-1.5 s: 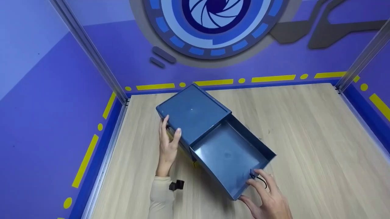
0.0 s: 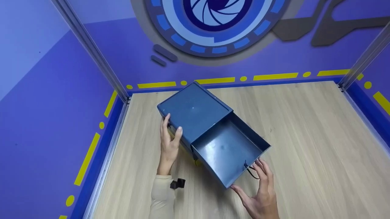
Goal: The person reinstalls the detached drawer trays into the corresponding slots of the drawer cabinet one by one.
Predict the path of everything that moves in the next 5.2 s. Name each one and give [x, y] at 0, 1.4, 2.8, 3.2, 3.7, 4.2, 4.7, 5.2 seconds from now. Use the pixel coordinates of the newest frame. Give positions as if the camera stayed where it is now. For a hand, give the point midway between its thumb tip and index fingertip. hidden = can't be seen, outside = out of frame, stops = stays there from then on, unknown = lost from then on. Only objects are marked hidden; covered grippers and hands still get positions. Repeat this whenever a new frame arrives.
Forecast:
dark blue drawer tray: [230, 150] [227, 145] [223, 142] [221, 141] [220, 140] [219, 138] [218, 136] [216, 135]
right hand: [245, 176] [237, 168] [229, 160] [225, 160] [222, 158] [220, 154] [218, 151] [215, 147]

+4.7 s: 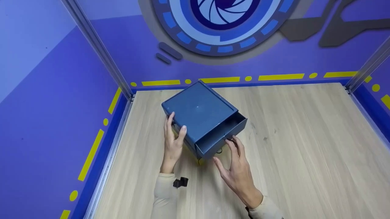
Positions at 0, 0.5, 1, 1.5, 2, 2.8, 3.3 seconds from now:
blue and yellow drawer cabinet: [199, 114] [199, 114] [199, 114] [199, 114] [199, 114] [203, 117] [215, 116]
right hand: [222, 151] [219, 147] [217, 145] [215, 143] [231, 119] [233, 109] [243, 116]

